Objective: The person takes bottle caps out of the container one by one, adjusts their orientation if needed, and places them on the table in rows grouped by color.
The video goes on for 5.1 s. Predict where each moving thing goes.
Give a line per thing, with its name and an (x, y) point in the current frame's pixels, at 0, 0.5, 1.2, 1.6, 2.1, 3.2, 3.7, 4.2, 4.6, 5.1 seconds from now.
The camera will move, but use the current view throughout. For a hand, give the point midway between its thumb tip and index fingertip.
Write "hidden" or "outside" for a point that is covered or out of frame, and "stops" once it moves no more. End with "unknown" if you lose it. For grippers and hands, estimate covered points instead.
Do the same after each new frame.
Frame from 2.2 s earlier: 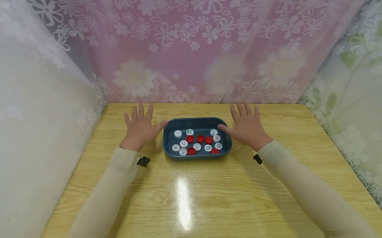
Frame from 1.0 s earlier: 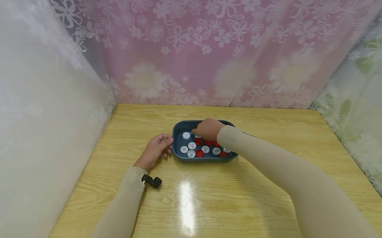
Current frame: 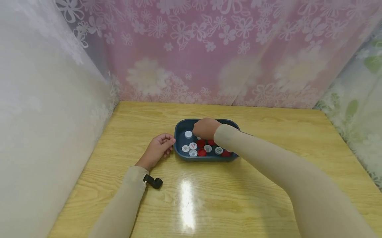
dark blue plastic container: (208, 140) (208, 140) (208, 139) (211, 138) (214, 139) stops
white cap with green logo: (199, 138) (194, 127) (215, 125) (215, 130) (188, 163) (188, 175) stops
left hand: (179, 140) (178, 133) (181, 124) (185, 127) (188, 127) (192, 137) stops
right hand: (205, 136) (199, 127) (218, 126) (219, 133) (193, 163) (194, 175) (195, 177) (203, 177) (203, 164) (217, 147)

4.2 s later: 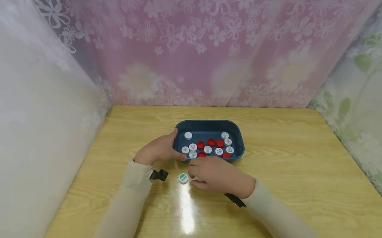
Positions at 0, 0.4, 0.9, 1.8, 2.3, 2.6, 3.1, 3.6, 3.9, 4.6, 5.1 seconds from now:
white cap with QR code: (225, 136) (225, 136) (225, 136) (225, 136) (221, 134) (219, 133) (218, 134) (217, 134) (214, 130) (208, 129) (210, 147)
right hand: (196, 181) (195, 168) (209, 150) (222, 138) (230, 142) (228, 142) (226, 141) (226, 141) (219, 133) (211, 131) (212, 148)

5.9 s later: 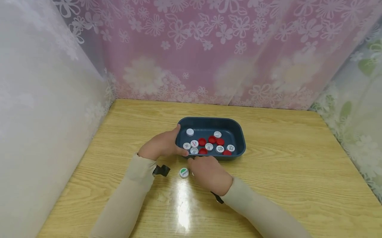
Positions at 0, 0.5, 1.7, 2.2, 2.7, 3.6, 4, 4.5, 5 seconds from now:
left hand: (188, 137) (189, 138) (184, 127) stops
right hand: (198, 170) (196, 170) (229, 136) (222, 130) (222, 132) (218, 138) stops

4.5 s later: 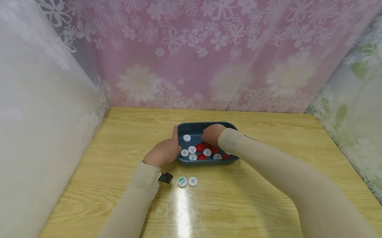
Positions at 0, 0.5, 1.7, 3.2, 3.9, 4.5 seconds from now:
white cap with QR code: hidden hidden (205, 170) (202, 184) stops
right hand: (215, 143) (217, 142) (206, 173) (207, 179) (217, 134) (224, 129)

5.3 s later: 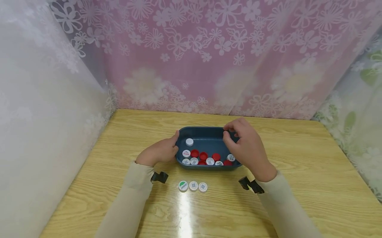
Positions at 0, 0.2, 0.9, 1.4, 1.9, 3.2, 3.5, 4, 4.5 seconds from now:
white cap with teal lettering: (231, 157) (231, 157) (231, 157) (227, 155) (218, 151) (218, 150) (218, 147) (213, 174) (214, 188)
right hand: (228, 132) (226, 133) (233, 152) (228, 154) (220, 151) (221, 151) (219, 148) (215, 174) (219, 191)

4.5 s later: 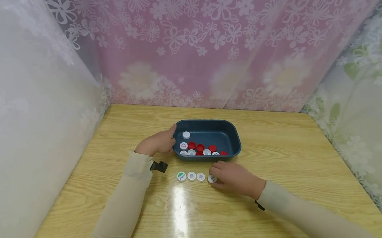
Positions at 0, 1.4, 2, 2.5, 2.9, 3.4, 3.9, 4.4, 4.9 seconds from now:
plain white bottle cap: (186, 135) (186, 135) (186, 135) (186, 135) (186, 135) (186, 137) (199, 136) (202, 138) (203, 137)
right hand: (217, 181) (212, 179) (216, 179) (217, 172) (204, 135) (190, 136) (202, 137) (206, 140) (205, 140)

